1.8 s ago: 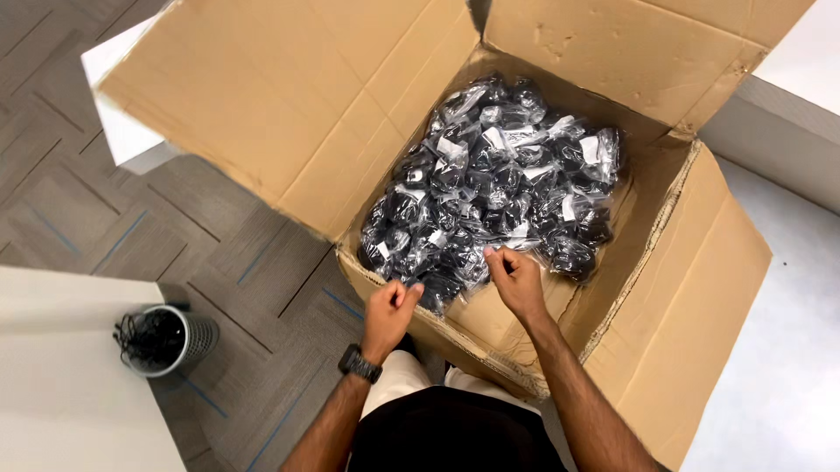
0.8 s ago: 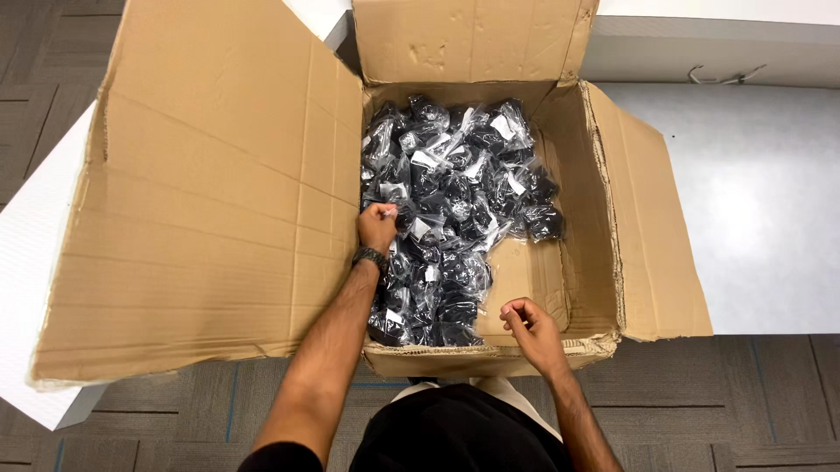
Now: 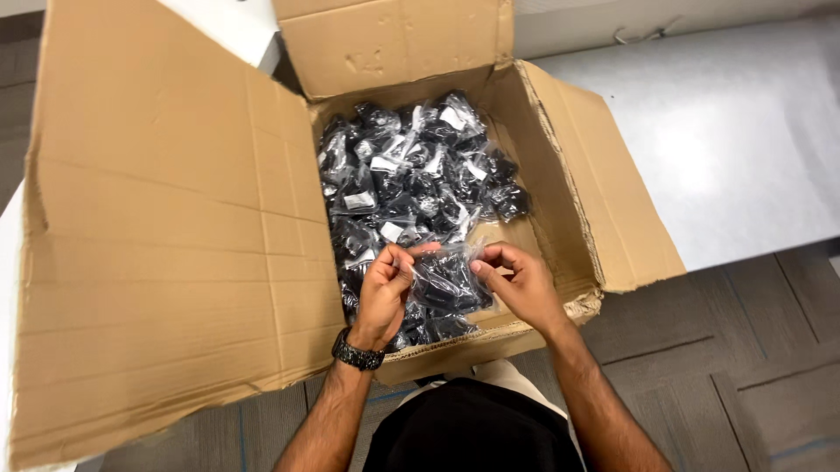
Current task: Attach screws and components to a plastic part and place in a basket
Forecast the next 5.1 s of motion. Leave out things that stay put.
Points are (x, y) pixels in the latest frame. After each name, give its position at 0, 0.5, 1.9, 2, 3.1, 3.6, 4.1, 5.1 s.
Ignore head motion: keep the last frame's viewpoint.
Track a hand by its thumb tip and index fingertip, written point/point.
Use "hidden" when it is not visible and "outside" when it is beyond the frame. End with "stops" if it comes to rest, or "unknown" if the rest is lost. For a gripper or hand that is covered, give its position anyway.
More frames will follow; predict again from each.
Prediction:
clear plastic bag: (446, 277) (518, 286) outside outside outside outside outside outside
black strap with plastic mount: (446, 281) (509, 288) outside outside outside outside outside outside
left hand: (408, 255)/(409, 262) (469, 249)/(473, 244) outside outside outside outside outside outside
right hand: (474, 266)/(476, 258) (571, 274)/(556, 276) outside outside outside outside outside outside

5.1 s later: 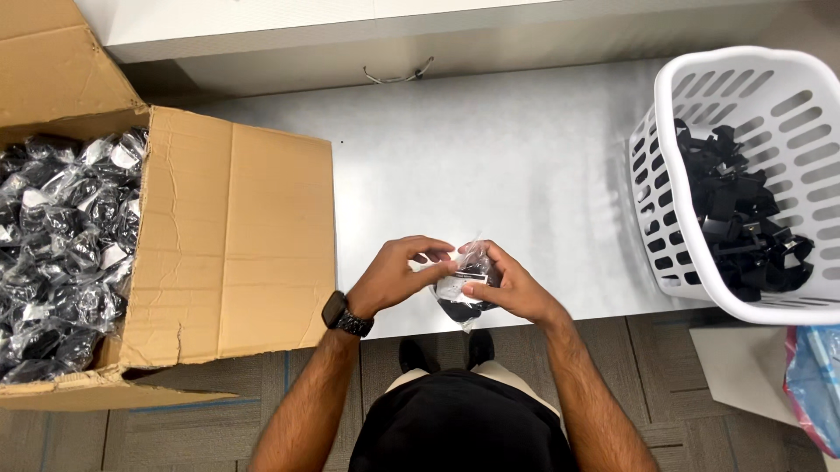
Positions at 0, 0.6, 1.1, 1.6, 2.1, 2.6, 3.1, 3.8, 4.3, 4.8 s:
clear plastic bag: (466, 282) (473, 261) (484, 249) (480, 244) (479, 234) (492, 237) (482, 239) (497, 245) (473, 243) (473, 245)
black strap with plastic mount: (466, 287) (481, 266) (490, 242) (487, 236) (487, 229) (502, 234) (491, 236) (498, 245) (483, 239) (477, 240)
left hand: (454, 270)/(456, 248) (475, 258)/(474, 253) (486, 255)/(485, 254) (485, 249)/(484, 250) (482, 240)/(478, 244) (479, 236)/(474, 242) (469, 251)/(461, 257) (462, 269)/(461, 268) (477, 274)/(473, 276) (482, 270)/(478, 272)
right hand: (463, 292)/(460, 255) (499, 257)/(502, 235) (484, 269)/(485, 251) (488, 256)/(486, 254) (488, 246)/(488, 247) (513, 229)/(517, 222) (506, 242)/(504, 236) (527, 223)/(501, 235) (474, 261)/(485, 247) (487, 240)/(486, 242)

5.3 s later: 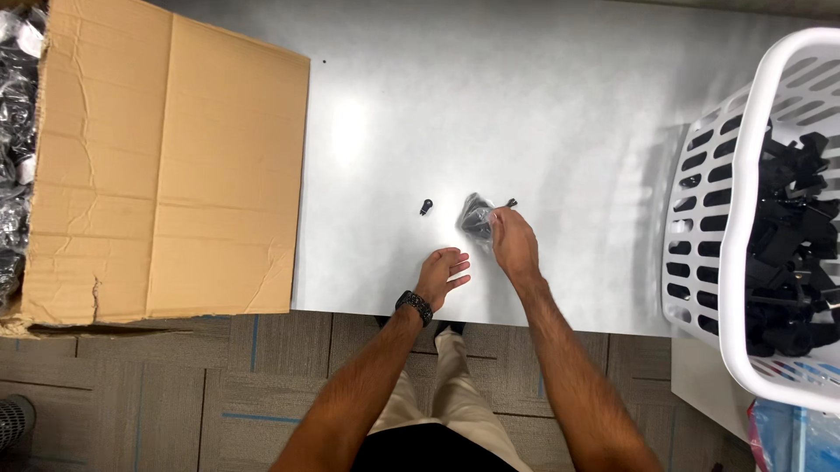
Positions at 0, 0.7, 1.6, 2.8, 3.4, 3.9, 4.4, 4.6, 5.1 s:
clear plastic bag: (476, 220) (442, 246) (426, 266) (362, 226) stops
black strap with plastic mount: (475, 219) (453, 232) (453, 232) (448, 236) (450, 232) (457, 228) (465, 239) (473, 229) (472, 237)
left hand: (459, 253)/(458, 251) (441, 245)/(443, 243) (397, 242)/(400, 249) (454, 255)/(428, 232) (439, 220)/(452, 252) (450, 249)/(437, 225) (445, 234)/(447, 235) (459, 279)/(455, 222) (453, 241)/(451, 246)
right hand: (496, 218)/(493, 219) (474, 249)/(478, 241) (456, 263)/(455, 257) (542, 268)/(547, 260) (448, 241)/(452, 233) (490, 244)/(491, 233) (495, 238)/(492, 233) (505, 229)/(499, 227) (504, 225)/(493, 232)

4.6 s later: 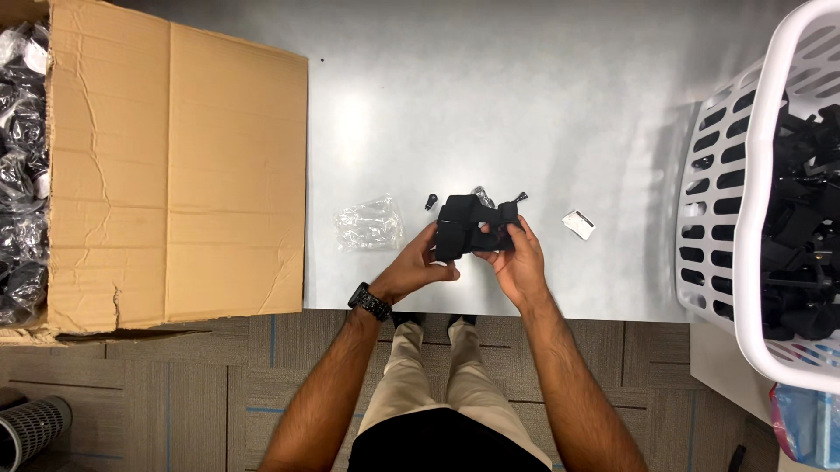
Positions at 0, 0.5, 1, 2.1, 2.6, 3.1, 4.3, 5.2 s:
black strap with plastic mount: (472, 227) (471, 236) (461, 241) (386, 265) (375, 273) (443, 289) (477, 313) (496, 334)
small black connector piece: (430, 201) (430, 201) hidden (431, 205) (436, 194) (485, 237) (499, 251) (509, 271)
left hand: (463, 275)/(457, 217) (455, 238)/(454, 242) (462, 240)/(452, 243) (403, 265)/(406, 261) (402, 261)/(403, 250) (447, 250)/(450, 225) (489, 273)/(486, 235) (497, 296)/(501, 255)
right hand: (508, 222)/(502, 220) (507, 218)/(496, 226) (492, 222)/(488, 229) (433, 217)/(424, 197) (434, 205)/(433, 189) (477, 250)/(477, 228) (493, 268)/(501, 250) (504, 290)/(518, 250)

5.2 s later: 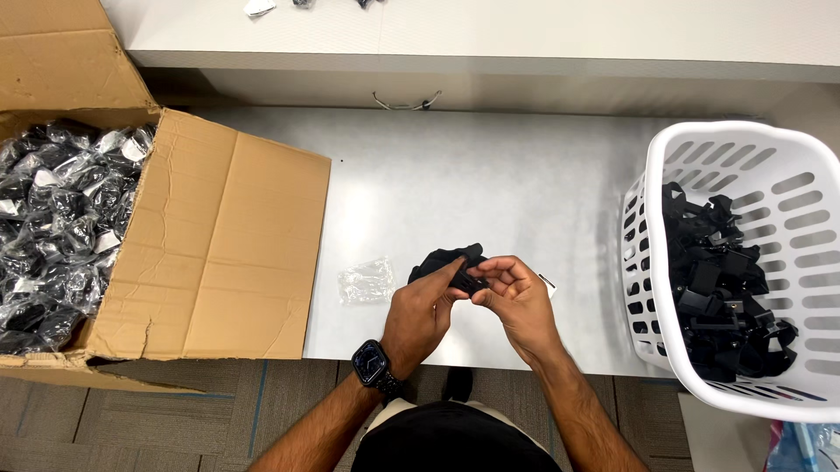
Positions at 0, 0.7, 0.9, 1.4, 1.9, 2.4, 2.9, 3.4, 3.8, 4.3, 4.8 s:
black strap with plastic mount: (450, 269) (475, 261) (478, 263) (478, 260) (461, 294) (462, 300) (454, 294) (453, 297) (449, 300) (443, 272) (443, 269)
black thumbscrew: (489, 262) (489, 262) (489, 262) (489, 262) (489, 262) (494, 266) (500, 281) (499, 287) (499, 285) (501, 244) (463, 285)
left hand: (463, 291)/(465, 262) (456, 294)/(463, 278) (452, 293)/(463, 280) (455, 285)/(467, 276) (452, 292)/(459, 274) (443, 299)/(453, 285) (439, 300)/(448, 286) (441, 303)/(450, 288) (438, 308)/(447, 294) (447, 295)/(441, 266) (451, 303)/(443, 268)
right hand: (469, 293)/(479, 266) (468, 304)/(483, 280) (465, 308)/(479, 284) (465, 297)/(479, 275) (474, 298)/(469, 270) (494, 275)/(492, 256) (510, 275)/(503, 279) (491, 293)/(500, 283) (501, 294)/(498, 284) (509, 243)/(515, 228) (470, 293)/(480, 277)

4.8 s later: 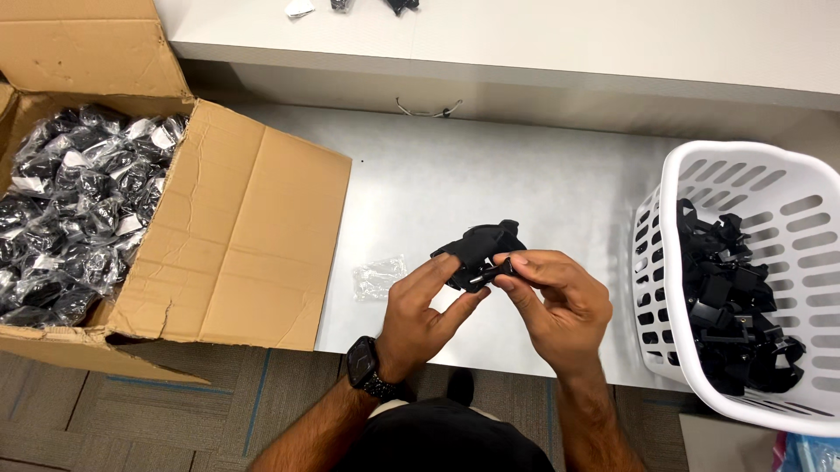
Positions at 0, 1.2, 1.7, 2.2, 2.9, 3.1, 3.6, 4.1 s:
black strap with plastic mount: (476, 256) (479, 285) (475, 280) (474, 277) (477, 280) (473, 277) (471, 280) (477, 283)
black thumbscrew: (497, 270) (500, 275) (508, 291) (511, 289) (512, 288) (508, 286) (507, 287) (510, 292)
left hand: (482, 288)/(477, 254) (491, 298)/(485, 252) (489, 307)/(488, 264) (488, 308)/(496, 267) (489, 306)/(493, 264) (485, 304)/(492, 262) (484, 306)/(487, 264) (488, 310)/(493, 268)
right hand: (502, 280)/(513, 264) (515, 272)/(516, 264) (532, 279)/(513, 304) (514, 292)/(514, 289) (538, 287)/(512, 291) (517, 291)/(518, 270) (512, 298)/(517, 273) (511, 308)/(523, 265)

